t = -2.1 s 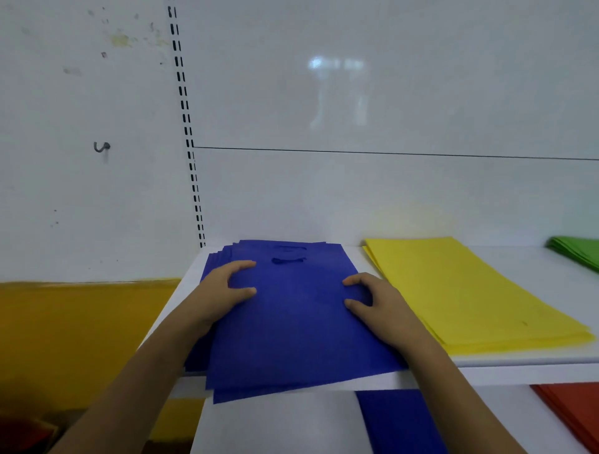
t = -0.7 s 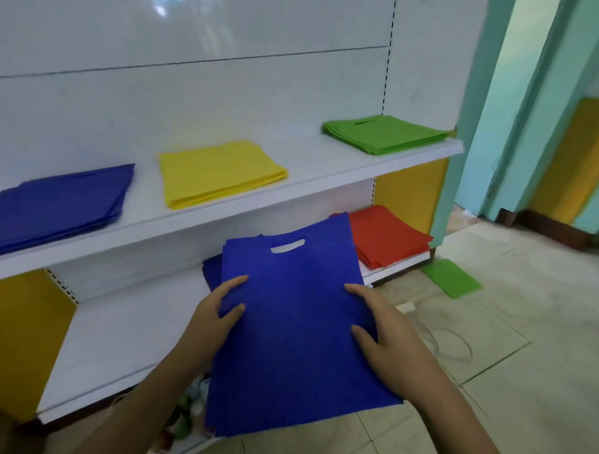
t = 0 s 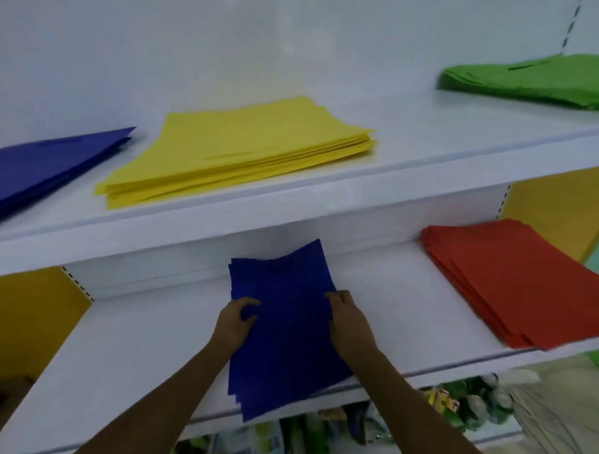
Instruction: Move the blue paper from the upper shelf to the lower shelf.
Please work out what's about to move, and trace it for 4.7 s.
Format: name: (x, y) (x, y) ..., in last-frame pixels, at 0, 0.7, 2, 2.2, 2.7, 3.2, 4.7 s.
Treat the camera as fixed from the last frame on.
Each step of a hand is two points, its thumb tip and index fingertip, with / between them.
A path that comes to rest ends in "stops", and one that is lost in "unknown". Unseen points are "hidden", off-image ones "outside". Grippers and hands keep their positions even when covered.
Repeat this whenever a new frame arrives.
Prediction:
blue paper bag bunch: (285, 328) (255, 319) stops
blue paper bag bunch: (47, 168) (47, 168) (47, 168) (139, 217) (147, 214) (144, 220) (136, 228)
left hand: (252, 320)/(260, 307) (148, 385)/(163, 346) outside outside outside outside outside
right hand: (335, 319)/(325, 294) (233, 441)/(214, 399) (29, 159)/(75, 141) (29, 158)/(66, 134) (55, 158)/(69, 142) (57, 157)/(65, 143) (23, 167)/(46, 140)

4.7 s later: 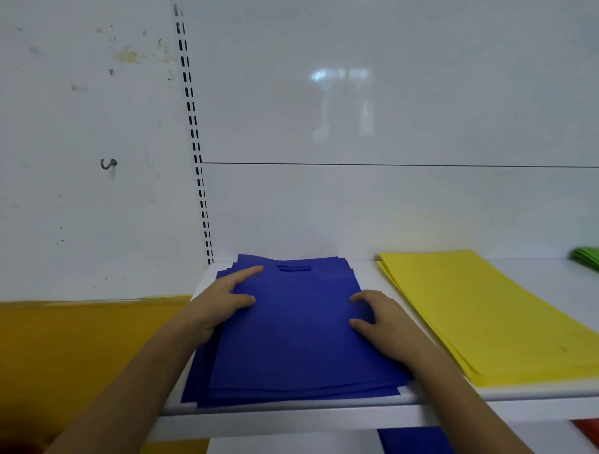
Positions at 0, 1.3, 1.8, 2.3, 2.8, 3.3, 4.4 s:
blue paper bag bunch: (299, 323) (294, 328) (303, 334) outside outside outside outside
left hand: (255, 296)/(263, 267) (256, 291)/(259, 277) (251, 292)/(255, 254) (446, 420)/(450, 345) outside outside outside
right hand: (349, 316)/(350, 291) (344, 327)/(338, 299) (374, 342)/(369, 301) outside unknown

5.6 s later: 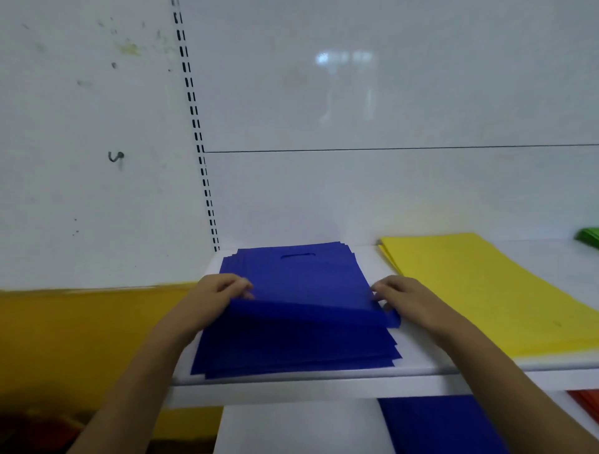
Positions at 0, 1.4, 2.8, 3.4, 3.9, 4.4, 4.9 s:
blue paper bag bunch: (304, 290) (308, 305) (299, 313) (425, 387) outside outside (438, 422)
left hand: (246, 279)/(254, 290) (260, 282)/(254, 266) (250, 276)/(268, 251) (377, 313)/(383, 282) outside outside (404, 412)/(391, 389)
right hand: (373, 286)/(368, 295) (370, 302)/(368, 282) (348, 315)/(349, 287) outside unknown

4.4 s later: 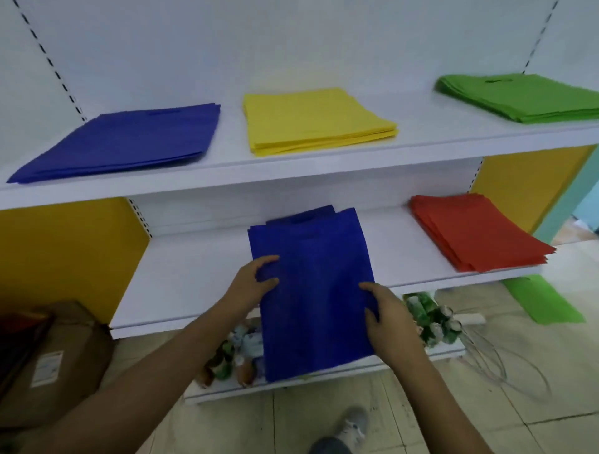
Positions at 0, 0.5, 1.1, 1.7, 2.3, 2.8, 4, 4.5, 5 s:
blue paper bag bunch: (314, 292) (314, 256) (307, 257) (307, 257) (307, 257) (307, 257) (307, 257) hidden hidden
blue paper bag bunch: (131, 140) (131, 140) (131, 140) (131, 140) (131, 140) (131, 140) (163, 156) (196, 189) (322, 311)
left hand: (278, 277)/(280, 258) (288, 254)/(281, 241) (258, 265)/(278, 248) outside/(2, 168) (104, 146)/(95, 144) (115, 145)/(113, 133) (68, 86)/(73, 59) (57, 83)/(74, 58) (251, 279)/(268, 259)
right hand: (371, 309)/(360, 283) (353, 267)/(349, 252) (324, 279)/(315, 266) (128, 232)/(123, 206) (187, 126)/(209, 122) (204, 129)/(215, 115) (160, 123)/(155, 107) (223, 188)/(214, 147) (424, 431)/(425, 371)

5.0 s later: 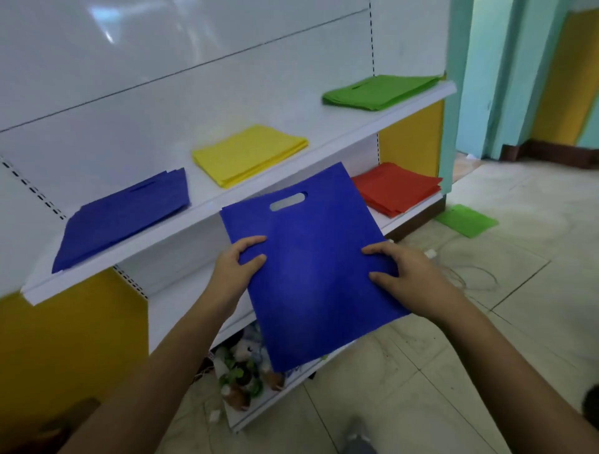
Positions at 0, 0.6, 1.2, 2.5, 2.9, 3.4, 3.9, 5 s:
blue paper bag bunch: (309, 262) (294, 254) (288, 253) (263, 257) stops
blue paper bag bunch: (124, 217) (124, 217) (124, 217) (124, 217) (170, 226) (171, 224) (164, 228) (162, 229)
left hand: (263, 252)/(267, 238) (269, 255)/(269, 247) (267, 255)/(262, 248) (82, 215)/(75, 213) (97, 215)/(90, 213) (77, 207)/(84, 205) (87, 207)/(89, 204) (66, 221)/(60, 212)
right hand: (370, 271)/(361, 248) (329, 244)/(323, 234) (317, 240)/(315, 234) (173, 193)/(183, 185) (172, 182)/(177, 177) (171, 188)/(175, 181) (157, 186)/(162, 181) (167, 192)/(163, 186)

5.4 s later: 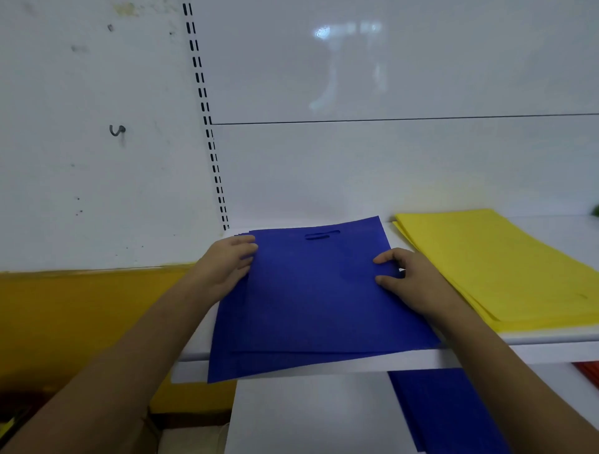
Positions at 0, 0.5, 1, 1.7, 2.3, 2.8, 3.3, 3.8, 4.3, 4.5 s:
blue paper bag bunch: (318, 295) (311, 290) (329, 285) outside outside (438, 393) (453, 411) stops
left hand: (258, 249)/(257, 240) (263, 242)/(271, 228) (273, 229)/(291, 221) outside outside/(505, 447) (408, 373)/(397, 349) (474, 414)/(477, 397) outside/(371, 453) (230, 273)/(241, 266) (259, 290)/(246, 286)
right hand: (377, 273)/(375, 260) (368, 272)/(370, 254) (409, 302)/(396, 271) unknown

